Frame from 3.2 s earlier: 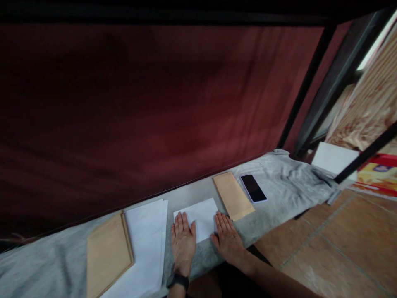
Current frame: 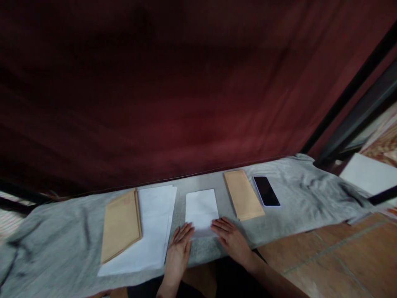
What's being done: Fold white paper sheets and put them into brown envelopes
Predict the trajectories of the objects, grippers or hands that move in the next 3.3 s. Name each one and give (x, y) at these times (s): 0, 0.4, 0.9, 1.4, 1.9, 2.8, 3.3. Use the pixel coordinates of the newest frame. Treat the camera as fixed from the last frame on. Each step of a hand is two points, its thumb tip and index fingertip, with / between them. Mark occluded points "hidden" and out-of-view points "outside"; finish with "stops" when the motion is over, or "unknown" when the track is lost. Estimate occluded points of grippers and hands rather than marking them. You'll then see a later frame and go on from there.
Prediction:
folded white paper sheet: (202, 214) (202, 222) (202, 220) (203, 224) (204, 224) (200, 220) (197, 212)
left hand: (189, 240)/(196, 229) (186, 252)/(196, 233) (184, 250)/(196, 232) (187, 254)/(197, 231) (187, 253)/(197, 231) (179, 248)/(190, 233) (172, 229)/(176, 216)
right hand: (221, 236)/(209, 229) (227, 237)/(212, 231) (227, 234)/(213, 227) (198, 224)/(191, 217) (200, 199)/(198, 190) (207, 202)/(204, 192) (219, 201)/(219, 203)

